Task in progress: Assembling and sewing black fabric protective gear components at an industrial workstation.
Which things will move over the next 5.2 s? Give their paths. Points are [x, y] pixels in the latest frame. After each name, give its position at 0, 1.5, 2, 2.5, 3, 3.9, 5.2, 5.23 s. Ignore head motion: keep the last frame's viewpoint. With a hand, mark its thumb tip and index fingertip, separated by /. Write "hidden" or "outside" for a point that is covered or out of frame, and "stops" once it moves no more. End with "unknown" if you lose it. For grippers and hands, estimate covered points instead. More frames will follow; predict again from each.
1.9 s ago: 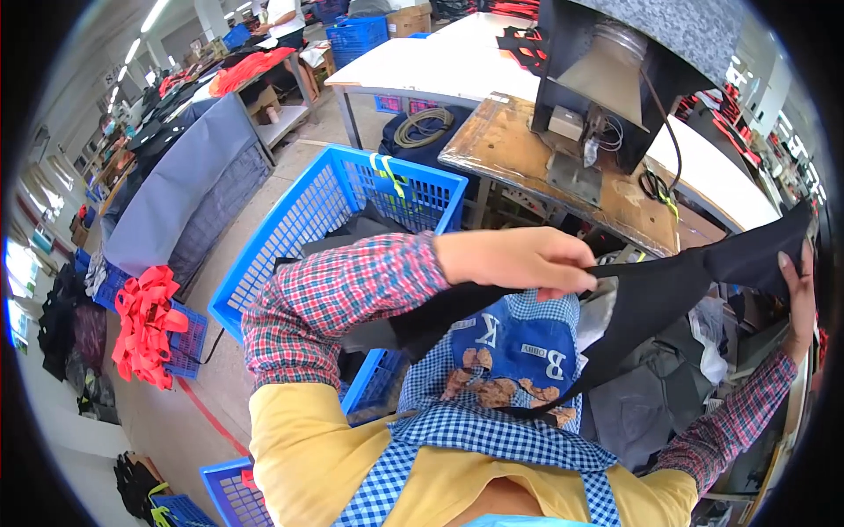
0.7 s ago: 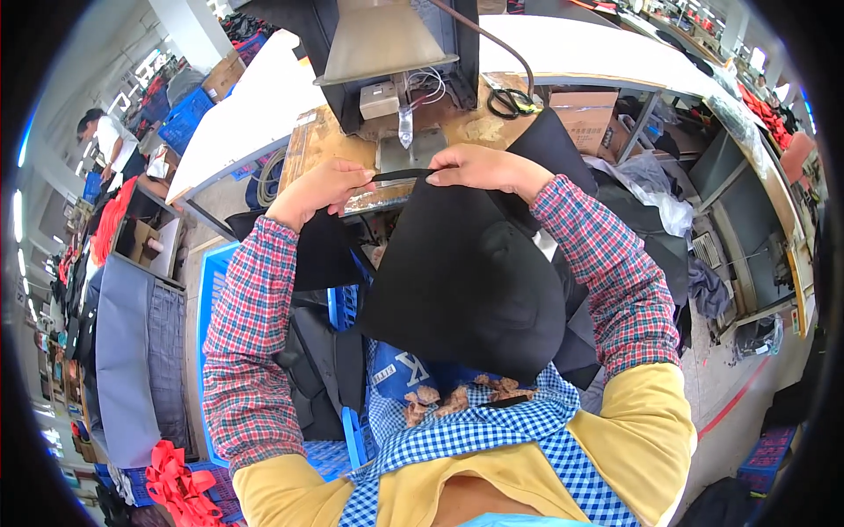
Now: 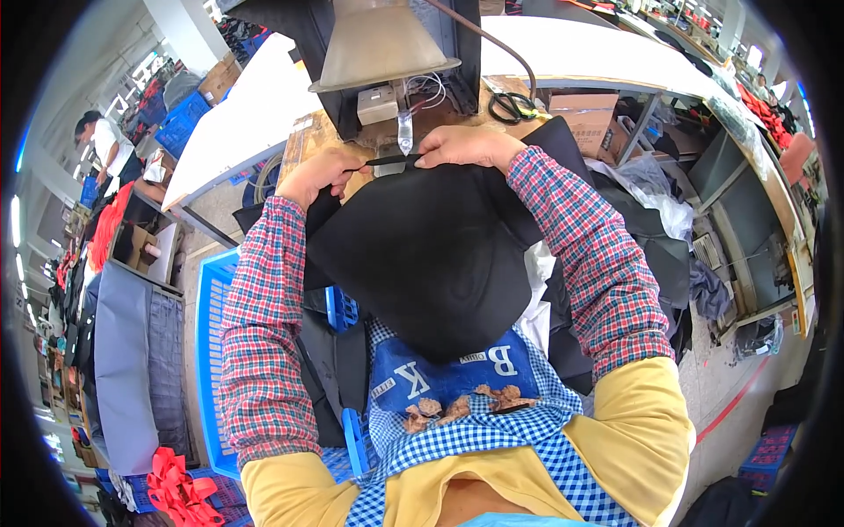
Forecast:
black fabric panel: [433, 250] [630, 252] stops
black fabric panel: [314, 231] [337, 418] [497, 390] [390, 339] [383, 298] [339, 251] [332, 260] [333, 259]
short black binding strip: hidden hidden [453, 227] [447, 211] [445, 203] [422, 149] [495, 233] [497, 232]
left hand: [361, 159]/[365, 177] [292, 493]/[300, 492] [473, 345]/[478, 290] [380, 238]/[363, 243] [376, 238]/[356, 226] [351, 188]/[334, 185] [329, 199]/[317, 194] [332, 202]/[319, 196]
right hand: [417, 167]/[421, 167] [498, 330]/[461, 238] [485, 343]/[508, 329] [449, 257]/[454, 274] [426, 196]/[434, 202] [419, 155]/[416, 156] [499, 230]/[495, 221] [494, 233]/[491, 222]

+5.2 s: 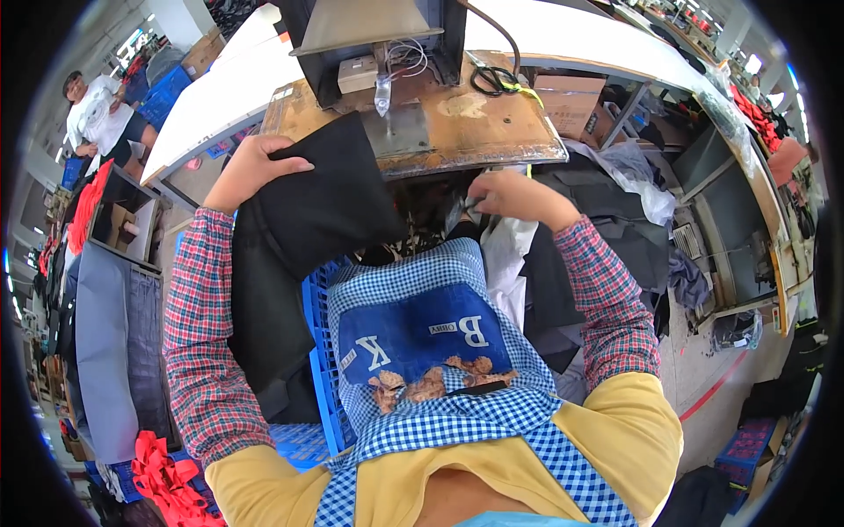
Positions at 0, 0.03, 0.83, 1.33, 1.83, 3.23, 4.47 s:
black fabric panel: [306, 224] [308, 223] [326, 212] [360, 281] [468, 320] [433, 409] [434, 237]
black fabric panel: hidden hidden hidden hidden [336, 375] [324, 303] [330, 238]
left hand: [306, 163]/[293, 158] [308, 165]/[295, 161] [323, 138]/[308, 146] [336, 193]/[307, 212] [444, 223]/[424, 224] [512, 318]/[508, 303] [370, 182]/[360, 164]
right hand: [476, 198]/[472, 190] [471, 201]/[468, 190] [367, 167]/[372, 157] [417, 184]/[415, 166] [609, 139]/[605, 110] [533, 334]/[509, 301] [408, 183]/[424, 143]

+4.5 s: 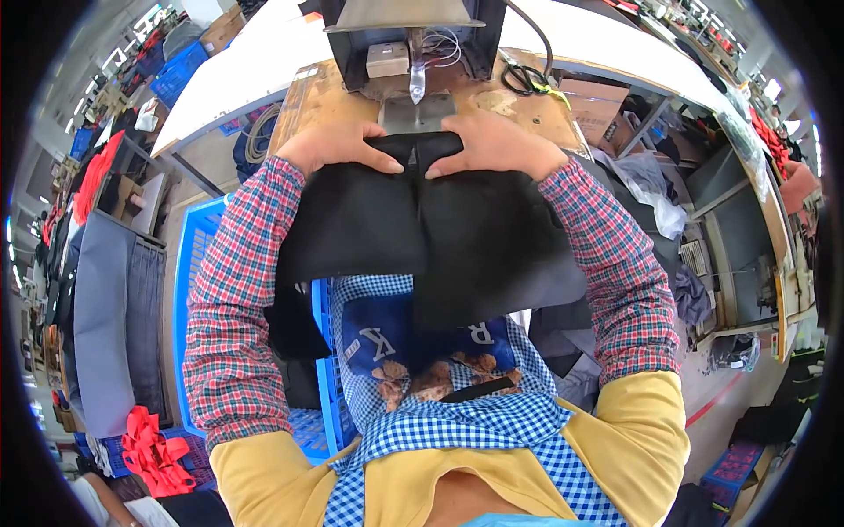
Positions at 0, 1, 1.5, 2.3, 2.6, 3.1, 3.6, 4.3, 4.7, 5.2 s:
black fabric panel: [491, 237] [484, 192] [484, 177] [621, 238] [570, 284] stops
black fabric panel: [350, 224] [369, 175] [373, 163] [314, 315] [342, 325] [430, 314] [488, 322] [354, 334] [378, 266] [246, 363]
black fabric panel: hidden hidden hidden hidden hidden hidden hidden [227, 421] [253, 416] [286, 408]
left hand: [397, 171]/[385, 151] [397, 126]/[387, 121] [389, 115]/[376, 110] [300, 223]/[300, 213] [351, 249]/[338, 240] [360, 289]/[351, 265] [381, 309]/[402, 291] [252, 343]/[253, 329] [285, 302]/[294, 286] [271, 314]/[312, 331]
right hand: [436, 175]/[454, 136] [431, 129]/[450, 101] [439, 115]/[455, 89] [672, 235]/[679, 248] [550, 211]/[539, 206] [479, 290]/[465, 250] [623, 251]/[616, 220] [440, 196]/[420, 163] [300, 127]/[286, 151] [302, 307]/[259, 287]

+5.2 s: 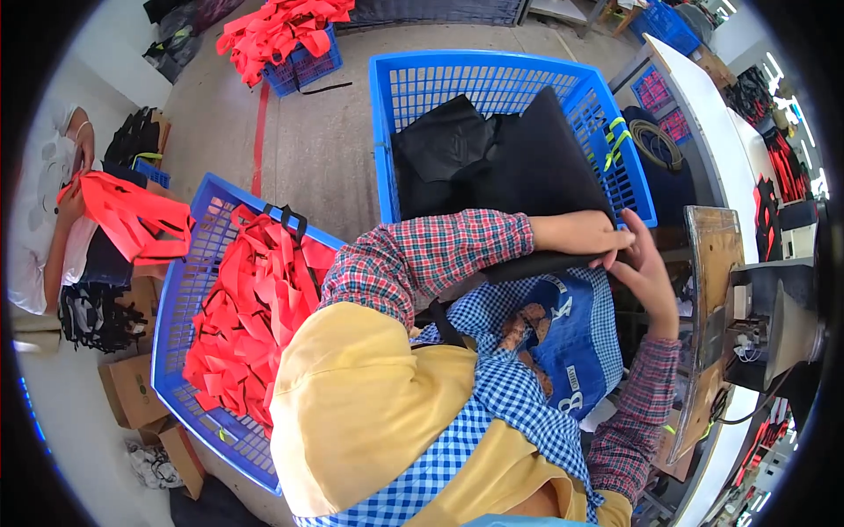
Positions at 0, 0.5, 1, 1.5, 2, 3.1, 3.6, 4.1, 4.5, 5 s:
black fabric panel: [547, 178] [611, 201] [657, 344] [668, 414] [681, 396] [693, 391] [695, 408] [650, 512] [612, 462] [612, 462]
black fabric panel: [518, 234] [520, 266] [603, 228] [668, 299] [684, 295] [693, 286] [695, 266] [694, 285] [680, 311] [642, 426]
left hand: [634, 243]/[603, 272] [602, 245]/[577, 231] [695, 212]/[674, 178] [719, 310]/[709, 288] [726, 306]/[719, 288] [734, 298]/[726, 280] [738, 272]/[729, 255] [737, 292]/[727, 274] [727, 317]/[717, 298] [692, 361]/[663, 337]
right hand: [617, 258]/[628, 210] [654, 242]/[658, 227] [692, 316]/[688, 312] [713, 382]/[699, 393] [720, 363]/[709, 369] [729, 361]/[721, 362] [729, 397]/[725, 392] outside [671, 448]/[673, 440] [693, 476]/[708, 467]

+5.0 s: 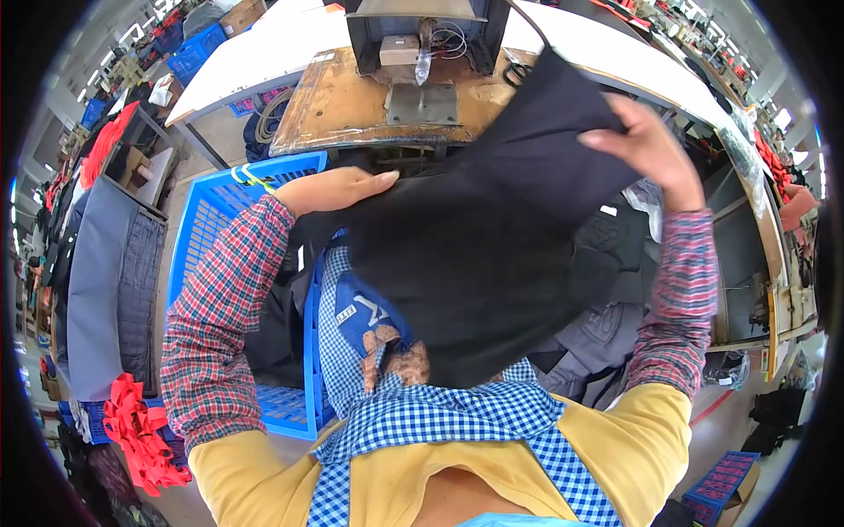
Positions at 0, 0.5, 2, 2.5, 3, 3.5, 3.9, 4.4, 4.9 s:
black fabric panel: [481, 244] [472, 306] [500, 190] [481, 155] [479, 141] [473, 134] [603, 176] [605, 197] [605, 197]
black fabric panel: hidden [278, 252] [346, 186] [350, 156] [353, 149] [351, 132] [274, 203] [348, 212] [376, 171]
left hand: [404, 171]/[387, 201] [525, 228]/[500, 246] [377, 115]/[353, 132] [372, 87]/[358, 99] [371, 75]/[357, 89] [359, 66]/[345, 78] [280, 105]/[274, 132] [392, 136]/[362, 139] [401, 97]/[386, 105]
right hand: [585, 142]/[581, 111] [557, 289]/[556, 271] [463, 125]/[483, 134] [446, 91]/[460, 97] [442, 81]/[453, 87] [453, 73]/[461, 78] [609, 79]/[612, 77] [416, 107]/[422, 107] [426, 95]/[424, 105]

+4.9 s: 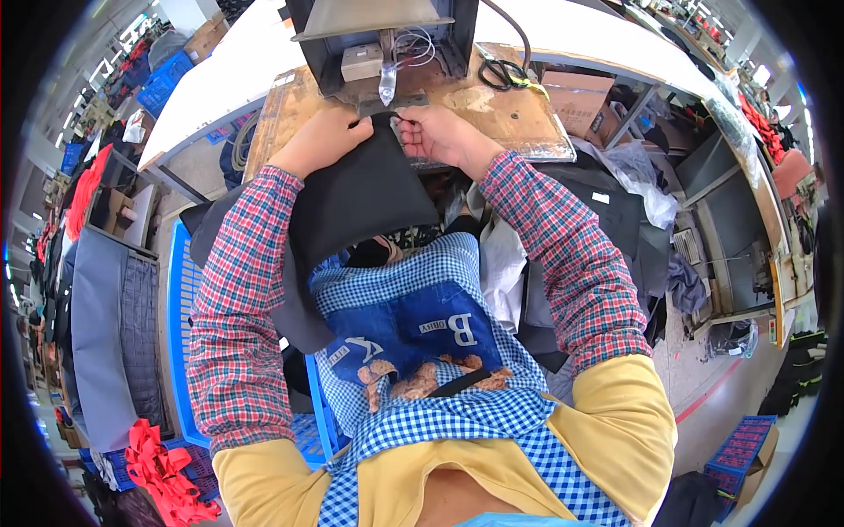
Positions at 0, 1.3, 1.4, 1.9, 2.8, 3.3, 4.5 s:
black fabric panel: [353, 204] [333, 202] [355, 238] [486, 272] [492, 285] [480, 190] [469, 172]
black fabric panel: hidden hidden hidden [285, 410] [305, 325] [315, 218] [316, 191]
left hand: [369, 119]/[354, 129] [328, 111]/[319, 124] [338, 141]/[325, 158] [370, 312]/[373, 316] [351, 235]/[316, 224] [362, 143]/[334, 143] [356, 119]/[332, 121]
right hand: [396, 112]/[396, 123] [422, 109]/[421, 123] [386, 210]/[385, 208] [642, 142]/[623, 114] [456, 234]/[466, 192] [439, 150]/[443, 126] [427, 120]/[437, 111]

